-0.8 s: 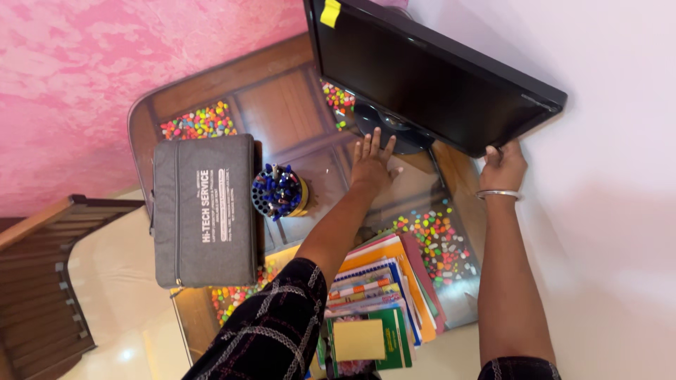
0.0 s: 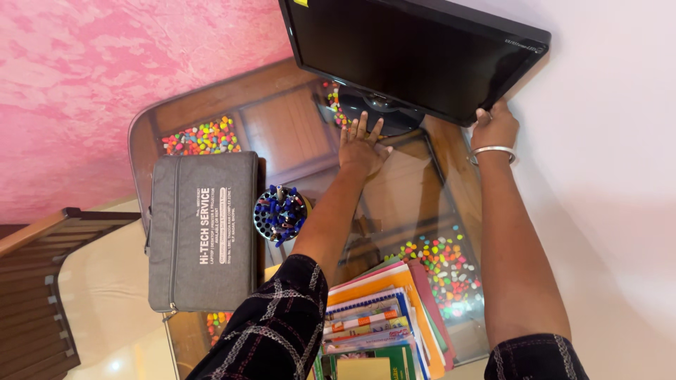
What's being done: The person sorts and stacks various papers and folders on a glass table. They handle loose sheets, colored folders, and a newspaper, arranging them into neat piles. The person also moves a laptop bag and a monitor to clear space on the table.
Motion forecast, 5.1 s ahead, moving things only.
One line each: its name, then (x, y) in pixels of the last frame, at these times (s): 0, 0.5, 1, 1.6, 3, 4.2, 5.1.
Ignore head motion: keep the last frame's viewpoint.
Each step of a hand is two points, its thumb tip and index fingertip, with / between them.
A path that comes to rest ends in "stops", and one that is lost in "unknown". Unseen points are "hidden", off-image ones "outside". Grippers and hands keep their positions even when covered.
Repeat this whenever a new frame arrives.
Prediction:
black computer monitor: (407, 55) (381, 71) stops
stack of books and folders: (380, 329) (380, 329) (380, 329) (360, 316) (431, 247) (468, 256) (477, 240)
left hand: (391, 147)/(380, 117) (388, 152)/(385, 130) (342, 301)/(345, 288) (272, 364)/(270, 317) (371, 311)/(359, 282) (422, 314)/(418, 277) (337, 319)/(343, 301)
right hand: (479, 110)/(487, 97) (507, 228)/(508, 215) (476, 373)/(489, 365) outside/(351, 368) (488, 310)/(506, 298) (528, 339)/(555, 337) (423, 312)/(427, 308)

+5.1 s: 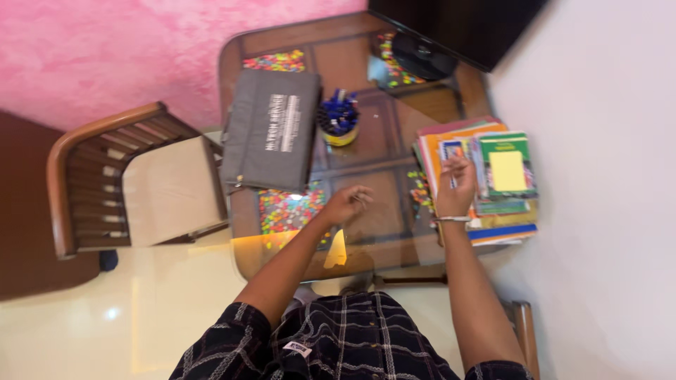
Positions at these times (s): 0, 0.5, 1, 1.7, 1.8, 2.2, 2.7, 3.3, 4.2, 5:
gray laptop bag: (271, 129) (276, 133) (292, 137) (292, 165) (293, 170) (267, 164) (244, 115) (286, 79) (278, 62) (278, 62)
yellow holder with blue pens: (338, 119) (338, 119) (338, 119) (338, 119) (338, 119) (338, 119) (338, 119) (338, 119) (342, 139) (378, 130)
left hand: (361, 205)/(369, 192) (234, 177)/(221, 168) (249, 185)/(239, 180) (226, 153)/(212, 129) (229, 154)/(215, 128) (205, 154)/(192, 140) (187, 127)/(173, 128) (237, 101)/(214, 99) (307, 155)/(317, 117) (355, 156)/(350, 120)
right hand: (447, 167)/(451, 161) (305, 182)/(314, 172) (304, 188)/(321, 180) (306, 216)/(317, 212) (303, 221)/(315, 211) (286, 207)/(296, 198) (281, 124)/(295, 104) (288, 116)/(307, 107) (364, 170)/(371, 166) (406, 155)/(406, 146)

